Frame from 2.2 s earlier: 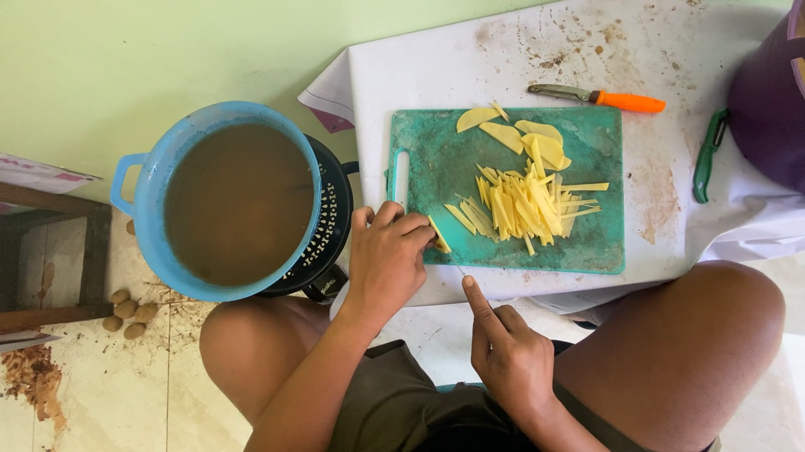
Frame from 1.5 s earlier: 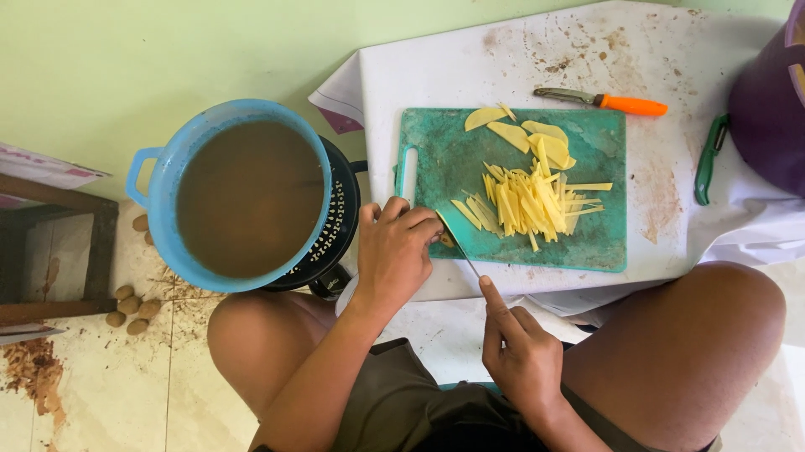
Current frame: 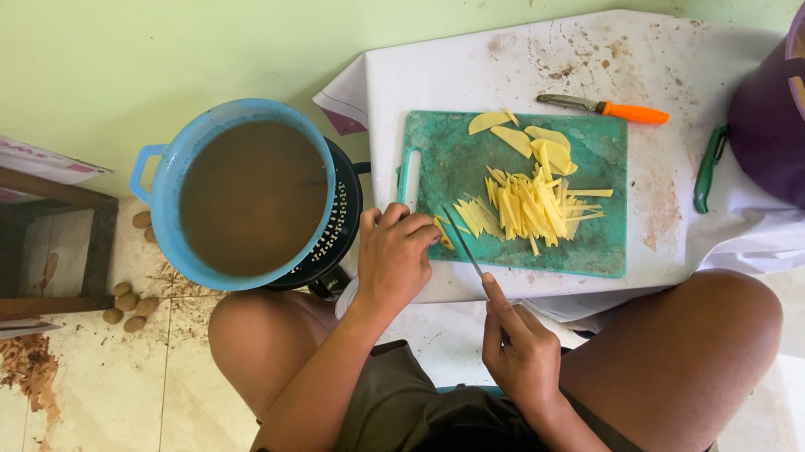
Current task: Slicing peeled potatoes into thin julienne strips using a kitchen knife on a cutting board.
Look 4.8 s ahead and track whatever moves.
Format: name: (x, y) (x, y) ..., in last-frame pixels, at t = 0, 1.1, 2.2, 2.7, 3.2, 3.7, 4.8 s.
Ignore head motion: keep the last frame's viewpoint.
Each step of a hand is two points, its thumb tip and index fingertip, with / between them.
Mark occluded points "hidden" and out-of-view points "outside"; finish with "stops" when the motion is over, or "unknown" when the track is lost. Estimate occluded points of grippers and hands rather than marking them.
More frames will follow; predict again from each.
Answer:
black-handled kitchen knife: (478, 269) (469, 262) (487, 266) (463, 268) (478, 269) (462, 266) (460, 264)
right hand: (498, 311)/(489, 277) (493, 304)/(477, 269) (505, 308)/(496, 273) (487, 312)/(473, 275) (496, 309)/(487, 274) (487, 310)/(471, 272) (481, 306)/(468, 268)

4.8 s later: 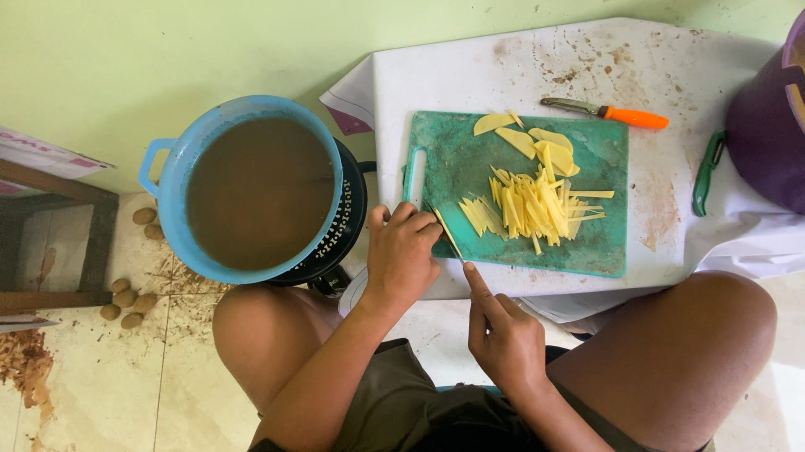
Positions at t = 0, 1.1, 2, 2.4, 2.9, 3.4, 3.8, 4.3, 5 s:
black-handled kitchen knife: (463, 261) (462, 261) (499, 261) (527, 246) (552, 230) (577, 233) (557, 240) (487, 258) (476, 253)
peeled potato slice: (443, 230) (443, 229) (460, 244) (469, 239) hidden hidden hidden (455, 223) (451, 223)
pile of julienned potato strips: (533, 207) (533, 207) (533, 207) (532, 200) (537, 197) (547, 193) (529, 190) stops
left hand: (423, 243)/(437, 238) (423, 243)/(435, 242) (451, 235)/(452, 236) (460, 241)/(477, 229) (502, 209)/(501, 196) (595, 234)/(567, 201) (523, 183)/(532, 175) (447, 227)/(452, 224) (442, 229)/(450, 227)
right hand: (483, 303)/(471, 265) (484, 302)/(471, 265) (512, 297)/(508, 262) (538, 284)/(536, 251) (564, 277)/(561, 245) (583, 279)/(577, 248) (559, 283)/(570, 245) (502, 297)/(496, 263) (495, 294)/(487, 258)

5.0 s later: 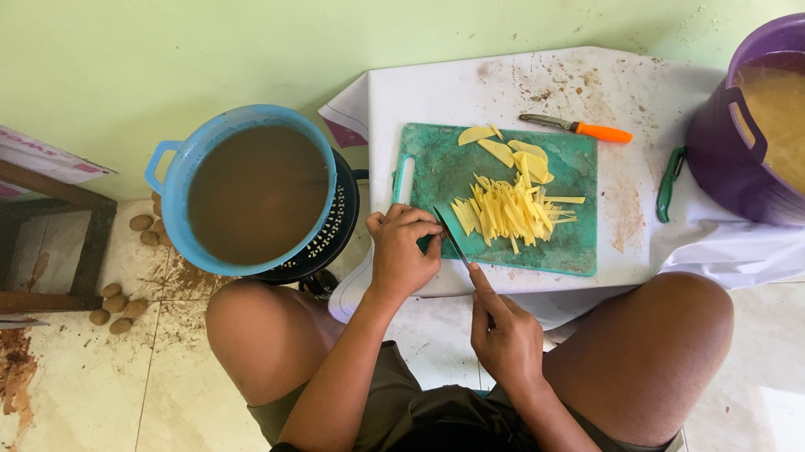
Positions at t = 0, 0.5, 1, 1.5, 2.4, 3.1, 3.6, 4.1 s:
black-handled kitchen knife: (465, 261) (478, 271) (491, 258) (494, 260) (594, 251) (489, 274) (476, 262) (459, 262)
peeled potato slice: (475, 133) (475, 133) (475, 133) (475, 133) (500, 131) (434, 220) (441, 227) (443, 238)
left hand: (434, 239)/(442, 237) (442, 233)/(442, 233) (453, 239)/(454, 233) (456, 223)/(460, 217) (480, 140)/(493, 135) (429, 226)/(425, 206) (432, 234)/(429, 231) (431, 233)/(437, 236)
right hand: (484, 301)/(476, 266) (492, 306)/(487, 272) (501, 297)/(504, 265) (503, 300)/(507, 267) (592, 298)/(607, 261) (509, 313)/(501, 279) (489, 299)/(486, 265) (473, 308)/(468, 269)

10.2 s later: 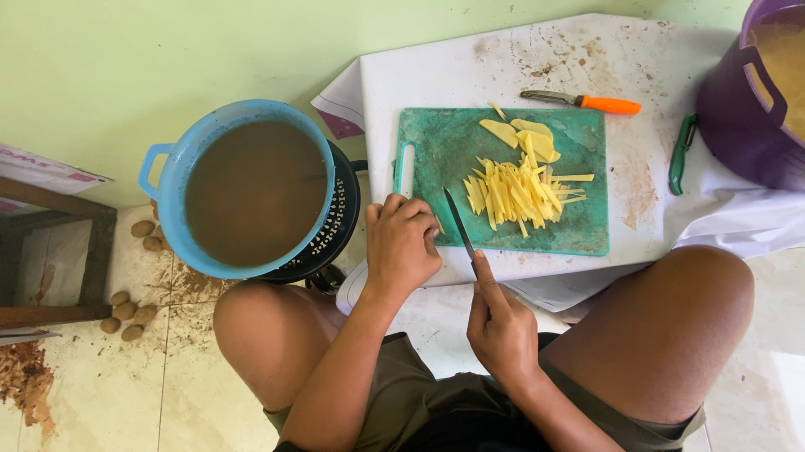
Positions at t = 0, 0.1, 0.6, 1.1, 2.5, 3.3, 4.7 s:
black-handled kitchen knife: (470, 251) (465, 255) (455, 252) (491, 244) (506, 228) (641, 165) (496, 216)
peeled potato slice: (499, 132) (499, 132) (499, 132) (499, 132) (499, 132) (524, 127) (424, 206)
left hand: (424, 231)/(434, 236) (427, 230)/(434, 234) (429, 229)/(435, 227) (443, 217)/(440, 218) (448, 238)/(477, 199) (496, 137)/(520, 120) (412, 215)/(410, 201)
right hand: (482, 292)/(480, 253) (477, 298)/(474, 256) (473, 297)/(464, 254) (511, 280)/(496, 249) (542, 258)/(515, 236) (657, 212)/(658, 174) (514, 253)/(514, 216)

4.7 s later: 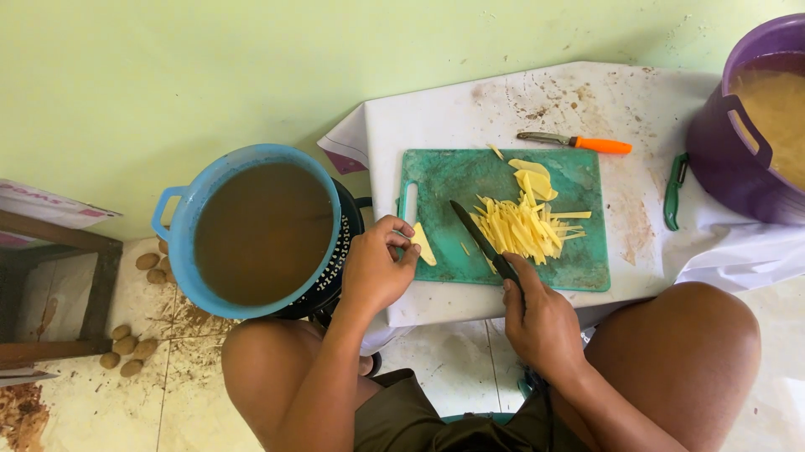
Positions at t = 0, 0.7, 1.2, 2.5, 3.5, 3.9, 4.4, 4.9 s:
black-handled kitchen knife: (492, 254) (471, 282) (466, 283) (469, 285) (473, 284) (463, 287) (472, 291) (458, 273)
peeled potato slice: (423, 245) (445, 261) (451, 260) (446, 262) stops
left hand: (410, 253)/(409, 240) (428, 261)/(437, 264) stops
right hand: (510, 290)/(510, 254) (489, 327)/(486, 288) (484, 330)/(477, 291) (487, 330)/(479, 291) (491, 328)/(485, 290) (484, 331)/(474, 292) (493, 333)/(482, 295) (478, 318)/(467, 279)

